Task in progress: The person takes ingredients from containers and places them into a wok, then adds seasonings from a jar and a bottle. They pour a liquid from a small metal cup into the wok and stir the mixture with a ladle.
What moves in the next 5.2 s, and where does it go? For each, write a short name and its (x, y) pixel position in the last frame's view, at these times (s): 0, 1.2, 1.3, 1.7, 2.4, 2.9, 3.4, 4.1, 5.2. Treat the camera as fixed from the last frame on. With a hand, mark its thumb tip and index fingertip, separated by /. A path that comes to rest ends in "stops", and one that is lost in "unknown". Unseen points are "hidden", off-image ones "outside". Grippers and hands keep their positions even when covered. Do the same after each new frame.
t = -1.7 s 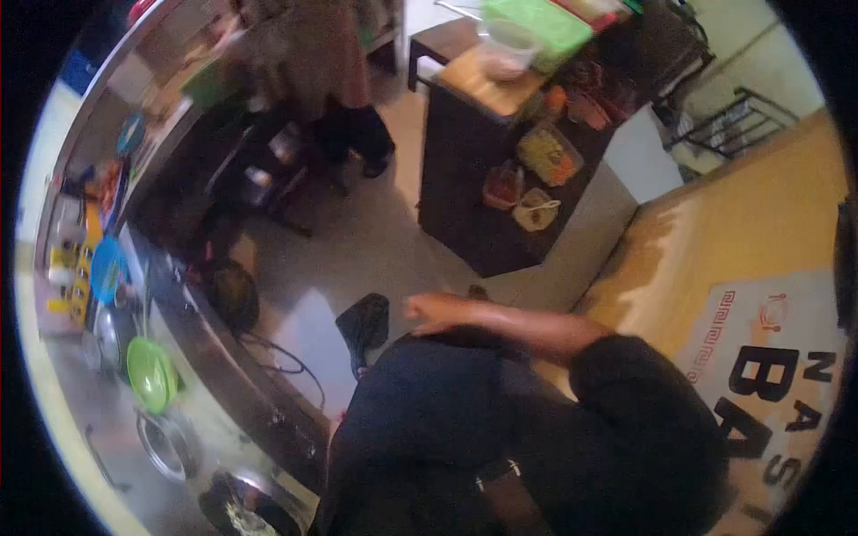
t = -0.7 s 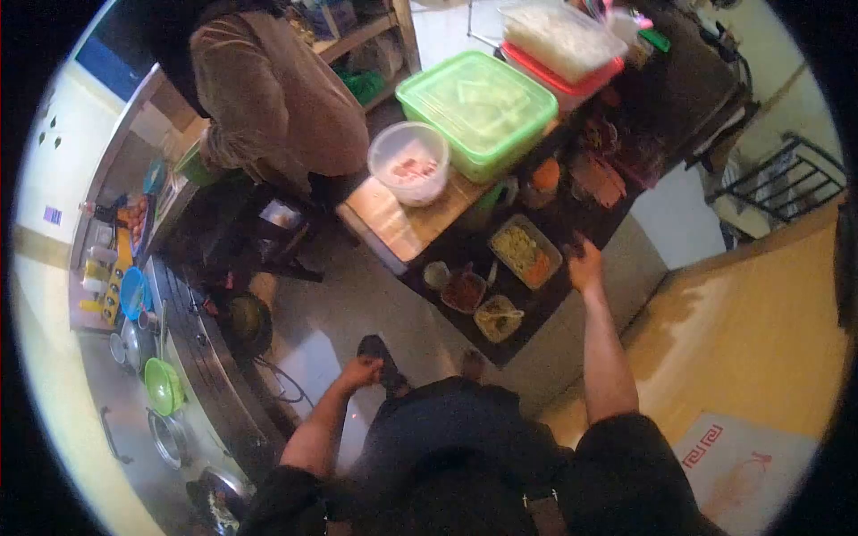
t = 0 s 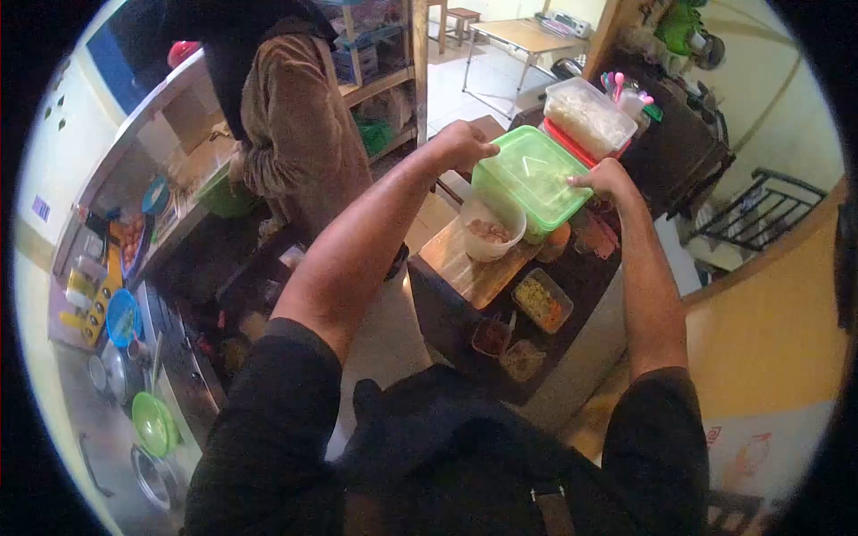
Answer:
green plastic container lid: (534, 174) (550, 202) (549, 200) (545, 197) (550, 212) (544, 250) (552, 282) stops
handful of shredded chicken: hidden hidden hidden hidden hidden (610, 394) (454, 473) outside hidden
left hand: (492, 148)/(483, 150) (500, 183)/(509, 195) (500, 185)/(508, 197) (498, 186)/(505, 196) (505, 197)/(510, 209) (509, 218)/(504, 217) (369, 383)/(372, 376) outside outside
right hand: (570, 178)/(589, 183) (540, 228)/(543, 210) (536, 230)/(542, 214) (562, 216)/(563, 217) (570, 227)/(568, 218) (631, 367)/(620, 373) (439, 438)/(435, 456) outside (309, 510)/(318, 506)

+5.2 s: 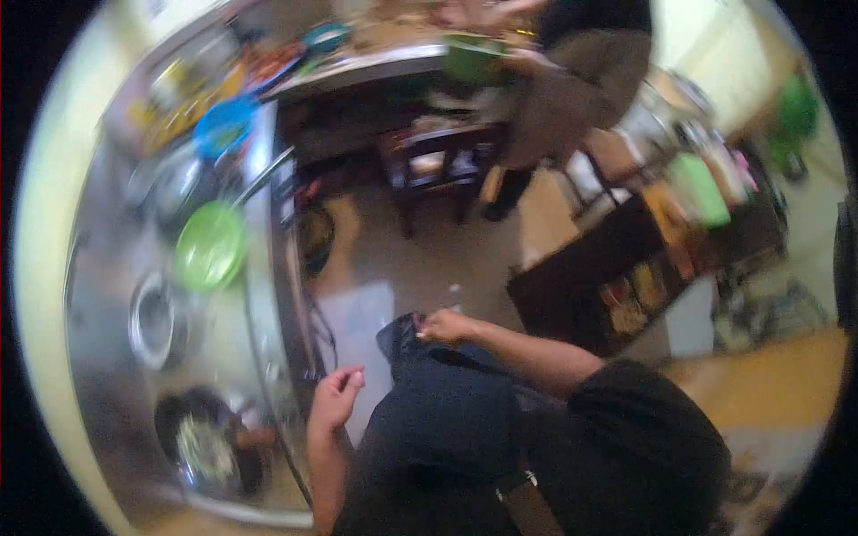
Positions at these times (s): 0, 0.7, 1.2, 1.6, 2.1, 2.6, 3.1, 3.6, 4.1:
left hand: (360, 377)/(361, 372) (704, 222)/(715, 212) (706, 168)/(698, 155) (699, 159)/(694, 157) (734, 216)/(731, 211) (742, 197)/(739, 196) (735, 224)/(734, 220) (584, 302)/(578, 292) (386, 459)/(387, 443)
right hand: (418, 337)/(427, 337) (639, 356)/(634, 359) (688, 288)/(683, 291) (686, 272)/(681, 271) (709, 252)/(705, 251) (732, 207)/(733, 200) (677, 291)/(677, 292) (622, 278)/(622, 276) (226, 469)/(247, 447)

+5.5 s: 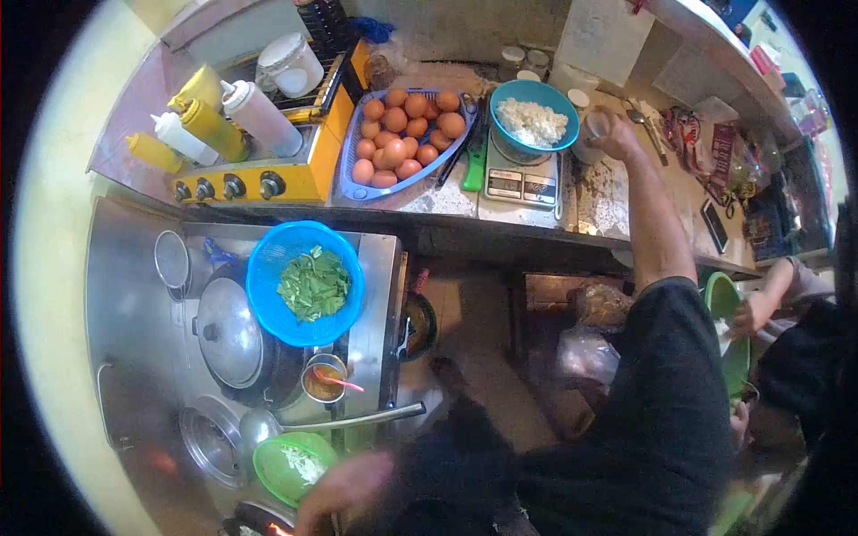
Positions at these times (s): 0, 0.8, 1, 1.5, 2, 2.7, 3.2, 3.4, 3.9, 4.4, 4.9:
clear seasoning jar: (591, 138) (499, 335) (486, 315) (397, 394) (310, 453) outside outside outside outside outside outside
round white jar lid: (598, 125) (519, 345) (610, 228) (588, 227) (567, 226) hidden hidden hidden hidden hidden hidden
left hand: (382, 482)/(385, 458) (489, 286)/(524, 308) (462, 274)/(499, 298) (354, 349)/(405, 345) (258, 443)/(280, 410) outside outside outside outside outside outside
right hand: (588, 146)/(599, 107) (529, 375)/(502, 341) (597, 253)/(604, 198) (565, 166)/(571, 170) (590, 211)/(586, 214) outside outside outside outside outside outside

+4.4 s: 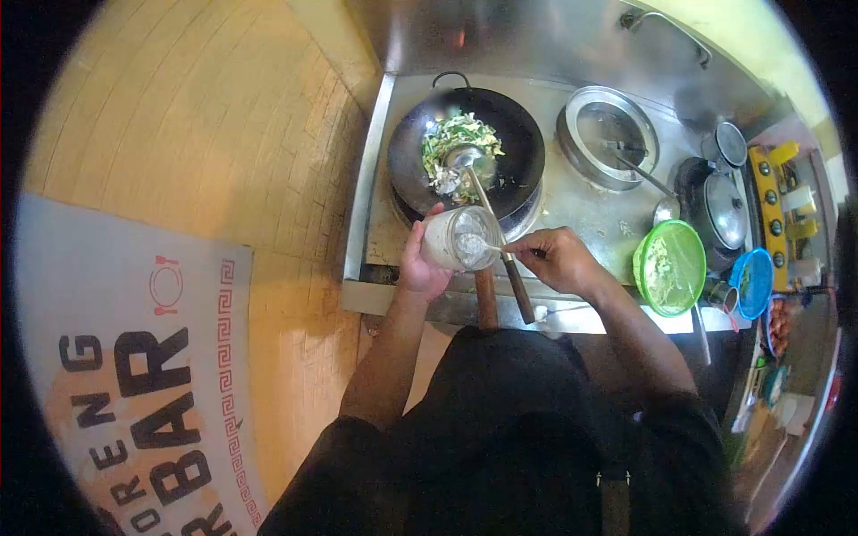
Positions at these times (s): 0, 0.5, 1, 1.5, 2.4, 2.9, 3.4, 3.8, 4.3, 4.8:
clear seasoning jar: (463, 239) (470, 235) (466, 234) (422, 224) (607, 272) (726, 358) (742, 383) (771, 414) (757, 420) (754, 419)
round white jar lid: hidden hidden hidden hidden hidden (746, 412) (758, 390) (776, 424) (763, 423) (760, 422)
small seasoning spoon: (488, 247) (495, 243) (492, 238) (516, 191) (749, 375) hidden hidden hidden hidden hidden
dark sauce bottle: (822, 287) (822, 287) (822, 287) (822, 287) (822, 287) (822, 287) (822, 287) (822, 287) (831, 300) (809, 321)
left hand: (413, 224)/(446, 208) (424, 217)/(456, 203) (423, 211)/(450, 198) (378, 217)/(410, 200) (669, 274)/(676, 260) (760, 346)/(755, 363) (758, 374)/(751, 389) (797, 379)/(812, 354) (837, 305)/(838, 298) (816, 348)/(819, 332)
right hand: (523, 257)/(511, 249) (531, 252)/(519, 245) (528, 248)/(517, 241) (548, 204)/(537, 198) (734, 384)/(742, 377) (744, 412)/(751, 415) (762, 391)/(769, 383) (780, 417)/(783, 421) (768, 416)/(774, 427) unknown

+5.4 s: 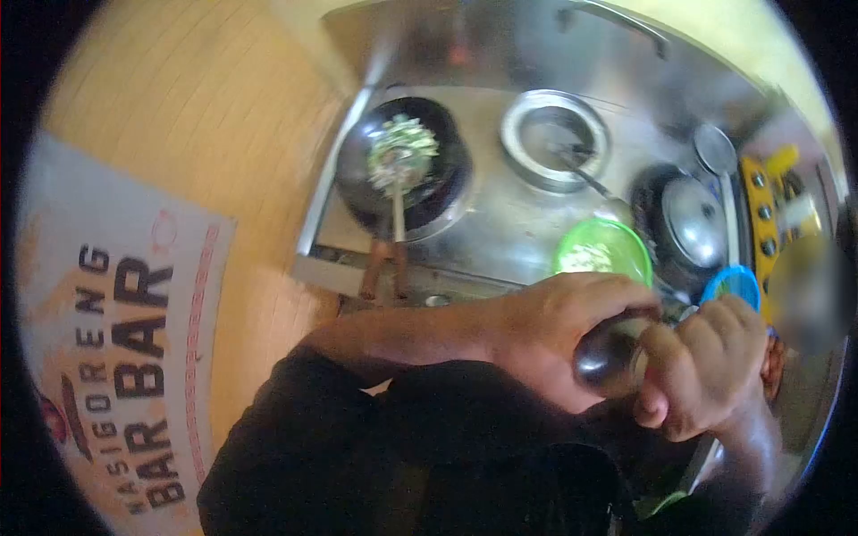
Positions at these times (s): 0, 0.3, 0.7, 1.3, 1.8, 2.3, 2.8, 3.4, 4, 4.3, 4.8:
dark sauce bottle: (611, 356) (364, 285) (311, 264) (321, 233) (322, 231) (302, 183) (601, 284) (825, 377) hidden (837, 307) hidden
red bottle cap: (638, 300) (331, 240) (341, 126) (486, 289) (491, 292) (492, 302) (681, 315) hidden hidden hidden hidden
left hand: (610, 389)/(656, 311) (332, 300)/(351, 234) (312, 238)/(320, 219) (340, 205)/(344, 203) (341, 200)/(346, 195) (308, 174)/(302, 152) (628, 354)/(671, 271) unknown
right hand: (637, 370)/(662, 343) (340, 264)/(334, 226) (334, 140)/(319, 114) (480, 303)/(489, 283) (487, 308)/(497, 288) (488, 314)/(497, 296) (689, 354)/(696, 326) unknown

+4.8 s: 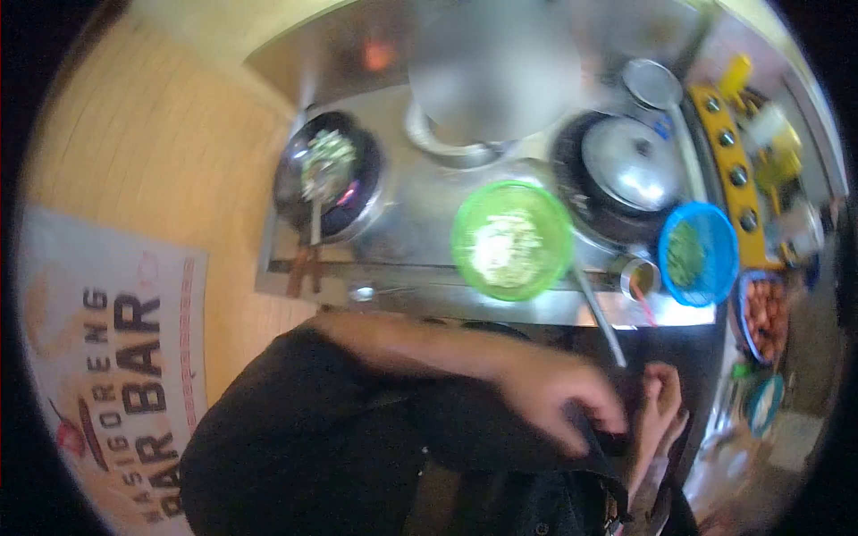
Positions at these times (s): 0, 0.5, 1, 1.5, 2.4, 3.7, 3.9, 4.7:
metal ladle with wooden handle: (316, 225) (316, 218) (307, 210) (287, 219) (269, 203) (281, 205) (257, 220) (263, 221)
left hand: (577, 450)/(614, 426) (369, 314)/(378, 313) (315, 300)/(326, 303) (314, 258)/(313, 261) (307, 259)/(309, 262) (295, 262)/(303, 262) stops
right hand: (640, 378)/(643, 373) (321, 254)/(330, 225) (314, 233)/(323, 224) (299, 252)/(302, 231) (262, 224)/(269, 198) (286, 238)/(293, 219) (260, 252)/(272, 242) (271, 263)/(279, 238)

